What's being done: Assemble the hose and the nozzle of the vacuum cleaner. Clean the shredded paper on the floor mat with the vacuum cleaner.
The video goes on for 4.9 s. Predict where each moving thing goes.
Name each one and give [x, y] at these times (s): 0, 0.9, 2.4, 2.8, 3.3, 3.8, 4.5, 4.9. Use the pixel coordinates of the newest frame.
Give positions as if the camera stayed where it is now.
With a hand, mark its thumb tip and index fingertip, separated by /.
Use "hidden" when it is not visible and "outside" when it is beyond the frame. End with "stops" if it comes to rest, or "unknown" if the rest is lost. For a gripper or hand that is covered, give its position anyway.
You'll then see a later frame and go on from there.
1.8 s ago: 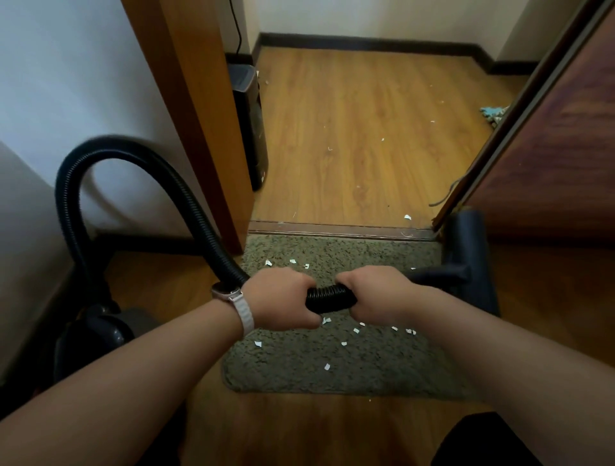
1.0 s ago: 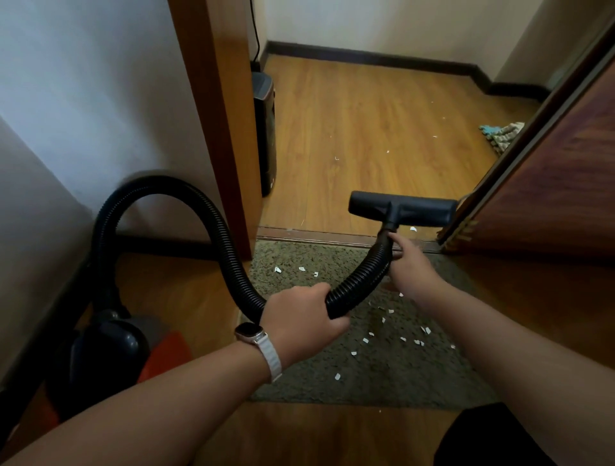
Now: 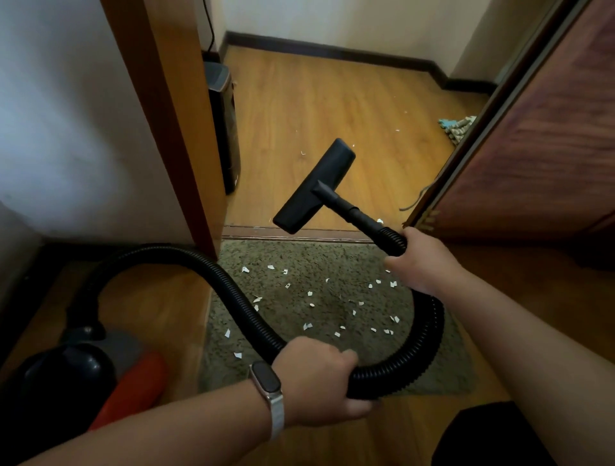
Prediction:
black vacuum floor nozzle: [317, 187] [286, 224] [269, 237] [275, 241] [242, 239] [118, 250] outside outside
black ribbed vacuum hose: [264, 341] [210, 349] [280, 361] [278, 360] [263, 362] [232, 387] [135, 380] [129, 393]
left hand: [379, 402]/[343, 371] [310, 400]/[271, 375] [278, 238]/[273, 253] [284, 246]/[280, 257] [206, 265]/[193, 248] outside outside outside/[3, 442]
right hand: [385, 261]/[396, 242] [376, 265]/[376, 254] [354, 291]/[359, 284] [348, 293]/[356, 289] [326, 288]/[332, 282] [241, 284]/[244, 272] [131, 335]/[141, 323] [119, 359]/[128, 346]

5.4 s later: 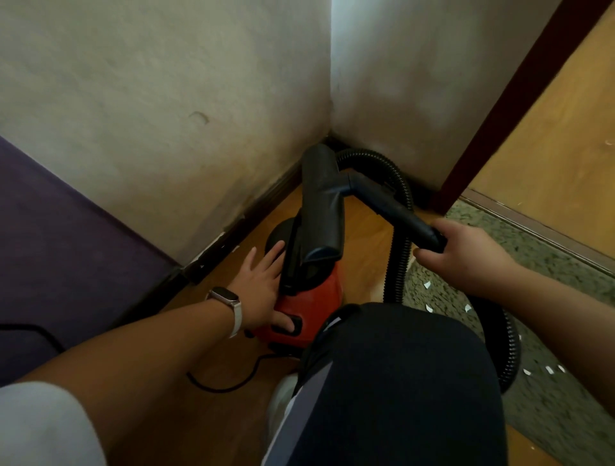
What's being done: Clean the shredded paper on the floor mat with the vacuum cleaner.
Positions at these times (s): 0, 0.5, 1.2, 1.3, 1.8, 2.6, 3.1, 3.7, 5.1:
black vacuum floor nozzle: [325, 197] [404, 185] [603, 134] outside outside [578, 235] [541, 228] [567, 211] [488, 259]
black ribbed vacuum hose: [395, 279] [443, 310] [510, 270] [487, 267] [515, 326] [438, 338] [444, 320] [452, 304] [420, 315]
left hand: [299, 327]/[303, 257] [313, 268]/[290, 235] [471, 336]/[510, 303] [480, 340]/[500, 309] [502, 338]/[492, 313] [447, 361]/[435, 328] [472, 289]/[474, 278] [549, 258]/[538, 190] [413, 311]/[417, 298]
right hand: [415, 252]/[425, 245] [505, 258]/[516, 249] outside outside outside [600, 324]/[611, 330] [595, 324]/[614, 330] [609, 319]/outside [539, 331]/[546, 326]

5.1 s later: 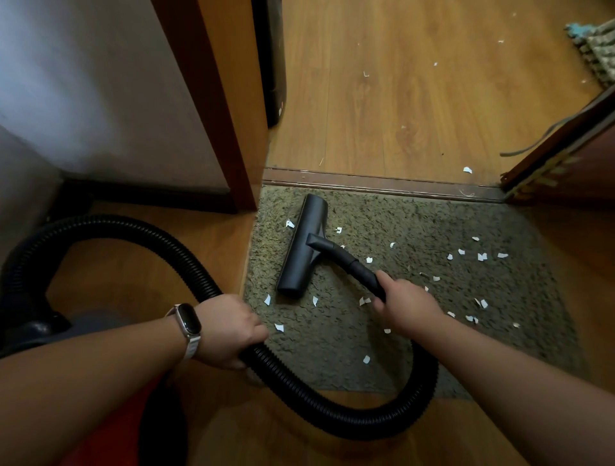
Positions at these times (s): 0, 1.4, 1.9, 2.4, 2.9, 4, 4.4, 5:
black vacuum floor nozzle: [305, 244] [298, 255] [297, 257] [294, 269] [261, 311] [293, 283] [314, 273] [286, 271]
black ribbed vacuum hose: [258, 357] [273, 324] [256, 346] [261, 343] [253, 365] [261, 339] [269, 328] [261, 335]
left hand: [246, 362]/[245, 341] [266, 322]/[298, 273] [253, 353]/[252, 327] [260, 348]/[255, 325] [251, 371]/[250, 343] [260, 346]/[256, 323] [271, 336]/[265, 315] [262, 341]/[257, 318]
right hand: [373, 295]/[378, 283] [362, 309]/[371, 307] [362, 307]/[371, 301] [370, 311]/[378, 308] [353, 330]/[353, 318] [379, 312]/[379, 304] [398, 308]/[400, 302] [367, 300]/[370, 293]

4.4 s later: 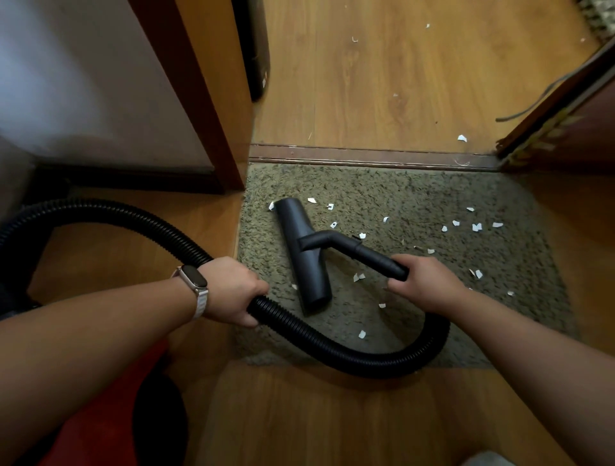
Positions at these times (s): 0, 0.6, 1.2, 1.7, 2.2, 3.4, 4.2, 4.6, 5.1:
black vacuum floor nozzle: [305, 251] [276, 250] [323, 241] [294, 263] [305, 256] [281, 264] [300, 270] [302, 286] [301, 286]
black ribbed vacuum hose: [260, 308] [253, 315] [273, 302] [268, 311] [270, 309] [269, 318] [271, 321] [274, 320] [277, 326]
left hand: [263, 315]/[256, 296] [254, 321]/[248, 299] [277, 310]/[266, 291] [269, 318]/[262, 297] [273, 317]/[266, 296] [271, 325]/[266, 304] [272, 330]/[267, 307] [275, 330]/[269, 308] [274, 333]/[270, 315]
right hand: [391, 281]/[393, 275] [359, 275]/[363, 268] [406, 278]/[406, 270] [386, 280]/[383, 270] [394, 283]/[390, 271] [380, 283]/[370, 268] [397, 291]/[390, 277] [400, 293]/[391, 284] [394, 296]/[390, 281]

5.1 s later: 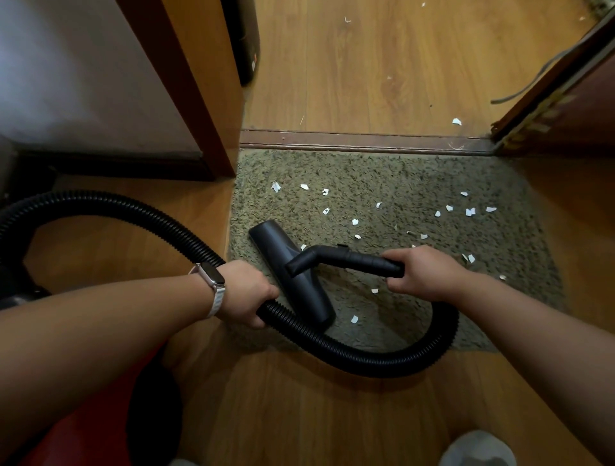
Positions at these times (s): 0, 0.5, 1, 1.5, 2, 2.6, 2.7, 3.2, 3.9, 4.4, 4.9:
black vacuum floor nozzle: [293, 272] [305, 249] [274, 284] [303, 256] [291, 256] [289, 267] [294, 265] [286, 267] [309, 214] [269, 192] [319, 198]
black ribbed vacuum hose: [269, 311] [266, 314] [260, 319] [266, 310] [260, 317] [262, 316] [265, 312] [262, 314] [265, 297] [242, 282] [253, 275]
left hand: [266, 318]/[262, 300] [264, 322]/[258, 303] [258, 325]/[257, 303] [265, 319]/[258, 298] [259, 325]/[253, 305] [260, 324]/[255, 302] [263, 321]/[258, 299] [260, 322]/[255, 300] [267, 307]/[257, 288] [243, 289]/[233, 273] [256, 282]/[246, 267]
right hand: [386, 280]/[383, 265] [398, 274]/[393, 265] [368, 288]/[362, 275] [398, 272]/[390, 261] [385, 270]/[374, 258] [385, 274]/[378, 266] [391, 274]/[386, 266] [382, 271]/[377, 264] [398, 246]/[395, 239] [338, 216]/[343, 215] [388, 234]/[395, 236]

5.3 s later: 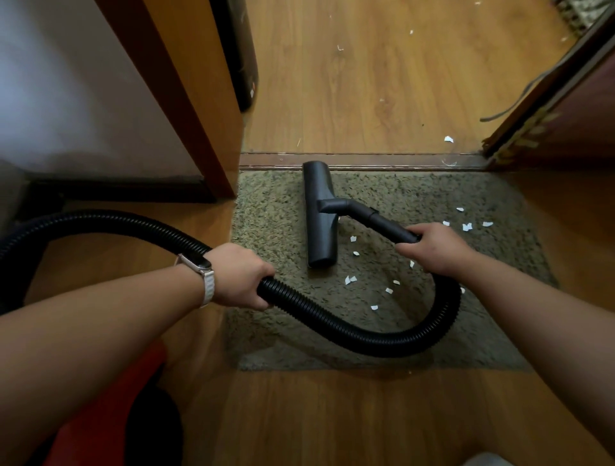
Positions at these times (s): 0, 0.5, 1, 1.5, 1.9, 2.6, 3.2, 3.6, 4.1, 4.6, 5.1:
black vacuum floor nozzle: [321, 211] [329, 227] [315, 231] [300, 229] [334, 230] [323, 262] [341, 217] [313, 238] [346, 236] [353, 309] [367, 306]
black ribbed vacuum hose: [269, 289] [296, 282] [312, 314] [300, 314] [306, 305] [308, 313] [309, 305] [304, 313] [315, 306] [338, 340] [359, 370]
left hand: [271, 299]/[259, 283] [300, 291]/[285, 276] [320, 320]/[303, 304] [308, 319]/[290, 304] [315, 313]/[296, 298] [315, 320]/[297, 305] [318, 313]/[296, 300] [313, 319]/[293, 307] [325, 313]/[305, 299] [347, 350]/[330, 331] [368, 381]/[349, 358]
right hand: [398, 248]/[401, 248] [409, 236]/[417, 236] [400, 237]/[409, 237] [374, 231]/[379, 231] [412, 238]/[418, 238] [408, 257]/[416, 256] [419, 230]/[426, 230] [393, 234]/[398, 233] [433, 242]/[436, 239] [449, 286]/[451, 280] [469, 289]/[469, 282]

